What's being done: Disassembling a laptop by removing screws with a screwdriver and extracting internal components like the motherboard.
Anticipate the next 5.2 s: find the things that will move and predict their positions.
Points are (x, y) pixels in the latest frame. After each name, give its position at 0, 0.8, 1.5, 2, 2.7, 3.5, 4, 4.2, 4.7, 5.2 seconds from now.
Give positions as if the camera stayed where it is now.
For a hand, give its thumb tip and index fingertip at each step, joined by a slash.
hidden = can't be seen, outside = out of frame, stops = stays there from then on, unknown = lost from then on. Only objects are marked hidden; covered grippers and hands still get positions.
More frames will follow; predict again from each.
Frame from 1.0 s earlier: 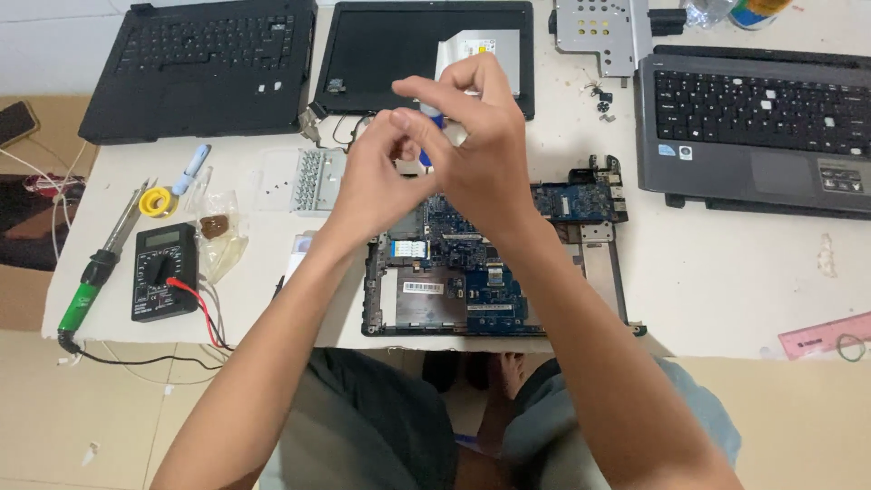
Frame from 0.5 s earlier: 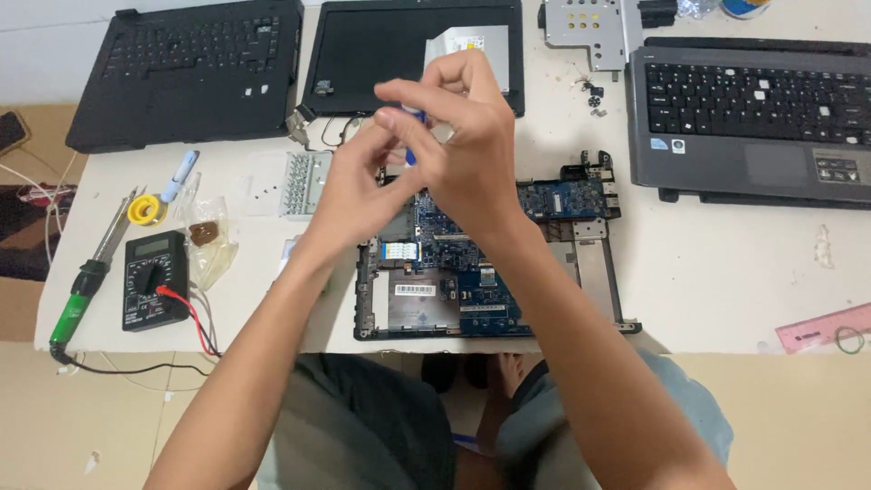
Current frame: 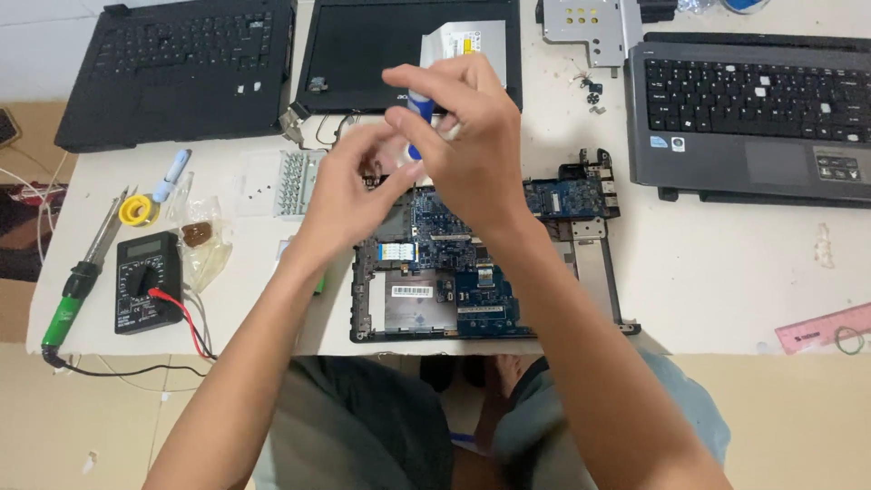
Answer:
blue-handled screwdriver: (416, 142) (441, 123) (576, 117) (626, 136) (600, 151) (590, 169) (568, 141) (558, 139) (545, 141) (522, 150)
left hand: (409, 175)/(405, 148) (396, 205)/(401, 198) (367, 247)/(377, 225) (398, 269)/(394, 252) (397, 264)/(397, 240) unknown
right hand: (395, 119)/(389, 75) (449, 84)/(451, 35) (604, 53)/(630, 7) (644, 81)/(676, 45) (598, 116)/(629, 79) (577, 164)/(600, 126) (544, 134)/(573, 116) (530, 132)/(561, 116) (517, 131)/(550, 115) (501, 114)/(508, 97)

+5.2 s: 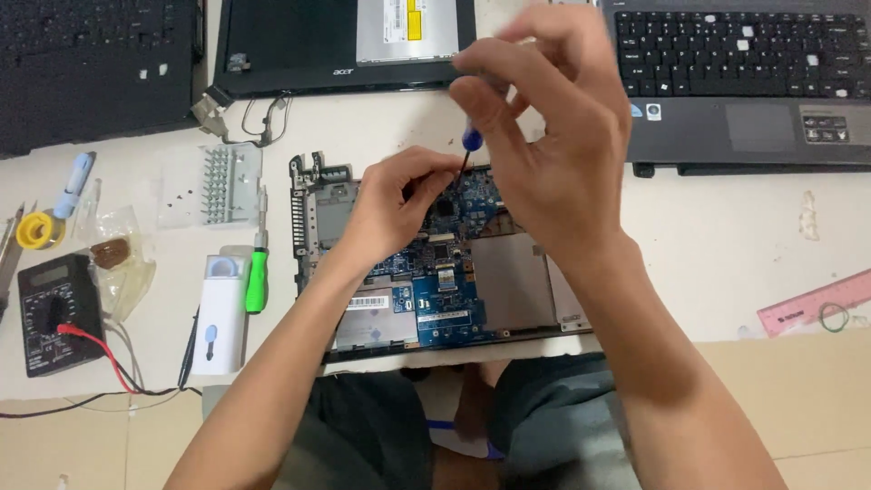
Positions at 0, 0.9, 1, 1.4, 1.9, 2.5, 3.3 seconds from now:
blue-handled screwdriver: (475, 132) (471, 124) (461, 110) (481, 126) (498, 126) (499, 134) (497, 120)
left hand: (448, 180)/(463, 167) (483, 163)/(505, 112) (476, 162)/(489, 137) (473, 163)/(493, 120) (446, 186)/(470, 171) (443, 189)/(457, 187) (443, 190)/(457, 187)
right hand: (446, 88)/(453, 65) (473, 79)/(451, 39) (450, 97)/(443, 57) (482, 92)/(479, 27) (481, 111)/(489, 38) (469, 107)/(483, 57) (456, 113)/(472, 46)

